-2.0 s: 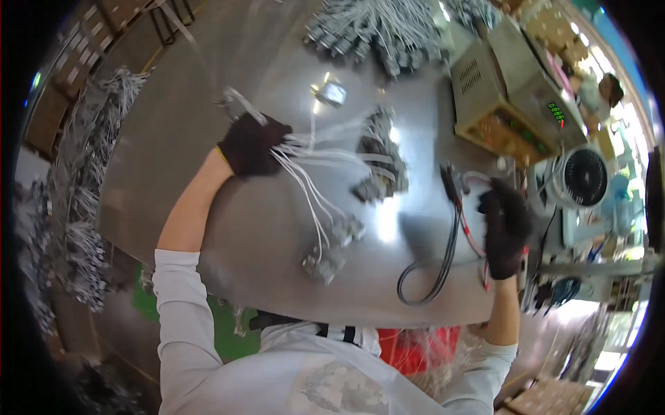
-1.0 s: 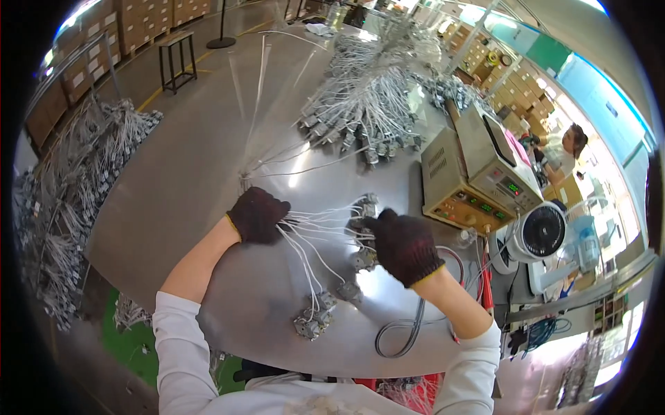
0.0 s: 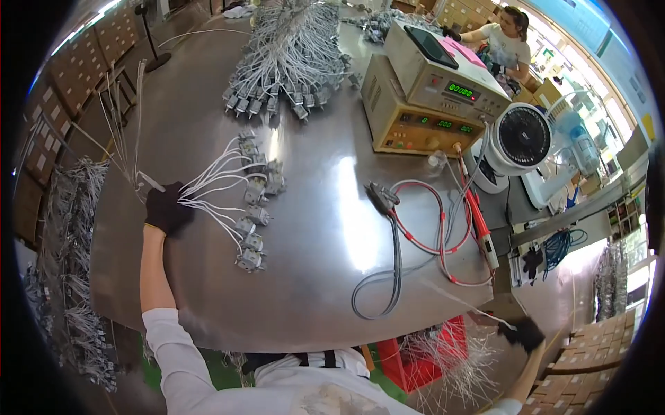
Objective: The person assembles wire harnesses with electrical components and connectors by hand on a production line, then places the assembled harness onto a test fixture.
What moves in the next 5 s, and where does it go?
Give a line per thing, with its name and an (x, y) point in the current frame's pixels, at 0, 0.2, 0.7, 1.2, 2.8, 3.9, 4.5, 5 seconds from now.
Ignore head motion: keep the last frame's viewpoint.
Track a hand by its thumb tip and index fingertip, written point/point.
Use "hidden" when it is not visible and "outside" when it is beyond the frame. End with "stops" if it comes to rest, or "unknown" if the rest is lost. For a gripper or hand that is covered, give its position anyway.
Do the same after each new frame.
bundle of white wires with metal components: (206, 195) (193, 192) (198, 187) (197, 189) (195, 198) (224, 200) (216, 209) (225, 219)
single white wire with metal component: (473, 308) (445, 303) (360, 303) (336, 302) hidden hidden hidden hidden
left hand: (185, 200)/(181, 194) (178, 201)/(174, 195) (183, 198)/(177, 195) (183, 198)/(177, 196) (188, 199)/(182, 195) (206, 206)/(201, 200) (222, 213)/(214, 203) (227, 218)/(221, 208)
right hand: (494, 318)/(498, 311) (466, 325)/(471, 315) (427, 321)/(429, 318) (400, 362)/(402, 366) (476, 351)/(481, 343) (489, 229)/(492, 216) (222, 229)/(216, 187) (237, 234)/(234, 210)

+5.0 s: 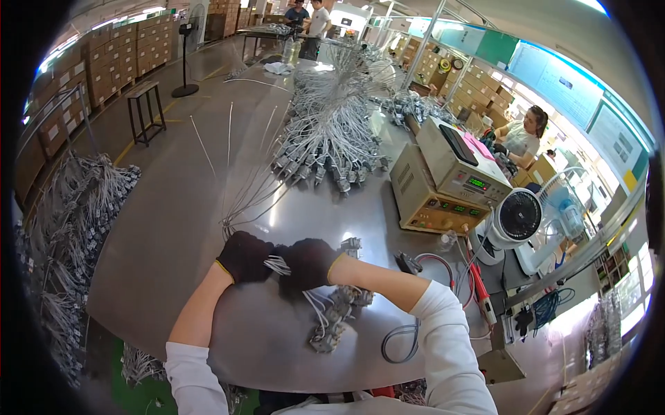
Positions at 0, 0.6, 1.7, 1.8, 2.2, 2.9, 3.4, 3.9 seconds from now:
bundle of white wires with metal components: (283, 266) (317, 179) (314, 145) stops
left hand: (272, 265)/(267, 255) (255, 235)/(259, 211) (257, 226)/(256, 214) (257, 227)/(257, 214) (259, 232)/(261, 229) (255, 242)/(255, 239) (258, 246)/(258, 243) (158, 296)/(158, 284)
right hand: (286, 282)/(283, 260) (299, 168)/(314, 145) (293, 192)/(290, 182) (291, 195)/(286, 183) (263, 238)/(257, 224) (258, 247)/(256, 236) (262, 250)/(261, 244) (276, 236)/(275, 226)

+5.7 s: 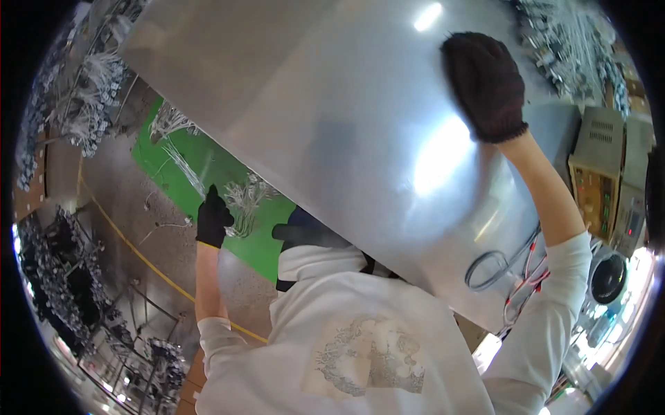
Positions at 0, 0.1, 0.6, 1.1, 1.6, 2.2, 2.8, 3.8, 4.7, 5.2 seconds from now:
thick bundle of white wires with metal components: (237, 213) (232, 217) (127, 254) hidden hidden (444, 104) (441, 110) (401, 159) (506, 110) (499, 100)
left hand: (212, 189)/(217, 199) (194, 198)/(201, 183) unknown
right hand: (457, 54)/(456, 40) (464, 62)/(463, 49) (443, 103)/(444, 84) unknown

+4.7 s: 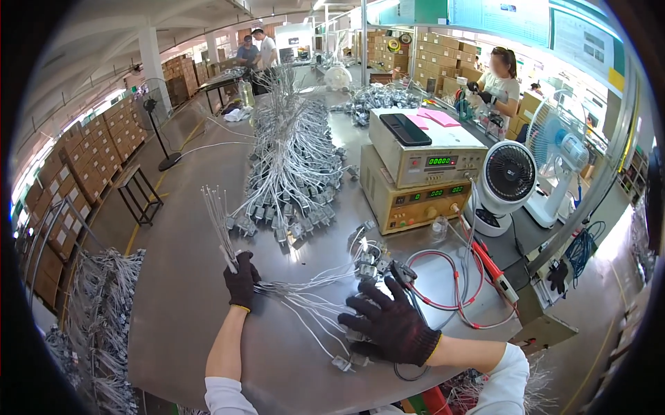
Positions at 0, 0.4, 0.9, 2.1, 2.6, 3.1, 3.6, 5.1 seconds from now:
left hand: (244, 252)/(251, 257) (243, 252)/(249, 255) (241, 250)/(247, 253) (249, 241)/(251, 246) (254, 240)/(253, 246) stops
right hand: (353, 349)/(344, 322) (348, 339)/(338, 312) (345, 340)/(336, 317) (369, 321)/(364, 275) (356, 352)/(352, 313) (375, 328)/(353, 318) (365, 342)/(352, 329) (358, 297)/(359, 281)

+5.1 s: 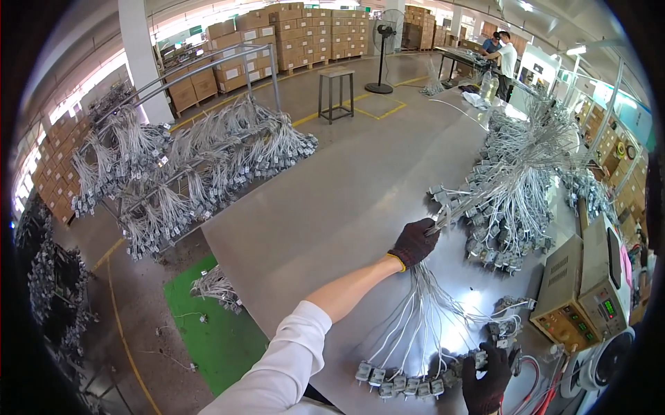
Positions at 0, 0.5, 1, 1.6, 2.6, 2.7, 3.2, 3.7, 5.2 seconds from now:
thick bundle of white wires with metal components: (426, 301) (423, 307) (411, 302) (408, 298) (400, 304) (402, 306) (407, 303) (399, 302) (391, 305)
left hand: (436, 231)/(432, 231) (441, 240)/(440, 239) (438, 231)/(431, 239) (432, 227)/(426, 231) (426, 222)/(427, 236) (429, 223)/(427, 237) (434, 229)/(428, 237) (430, 229)/(426, 231) (416, 221)/(415, 229)
right hand: (470, 358)/(484, 346) (462, 378)/(471, 356) (494, 363)/(522, 339) (477, 370)/(511, 349) (482, 360)/(498, 338) (480, 359)/(499, 337) (464, 376)/(482, 362) (460, 361)/(471, 344) (470, 342)/(480, 327)

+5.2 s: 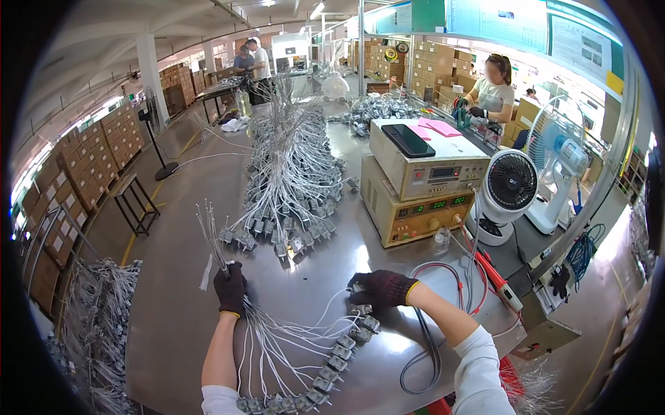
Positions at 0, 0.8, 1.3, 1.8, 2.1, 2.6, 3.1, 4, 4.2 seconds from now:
thick bundle of white wires with metal components: (272, 332) (269, 332) (268, 332) (267, 330) (264, 334) (271, 339) (299, 333) (297, 325) (298, 326)
left hand: (234, 263)/(240, 268) (234, 264)/(240, 267) (233, 263)/(240, 267) (235, 263)/(240, 268) (238, 267)/(235, 268) (249, 346)/(247, 328) (312, 331)/(316, 314) (304, 325)/(312, 314) (305, 325)/(313, 315)
right hand: (352, 301)/(351, 284) (344, 307)/(334, 295) (347, 312)/(339, 300) (348, 316)/(343, 304) (347, 314)/(340, 302) (345, 312)/(338, 301) (355, 294)/(344, 284) (415, 284)/(415, 270) (417, 304)/(419, 273)

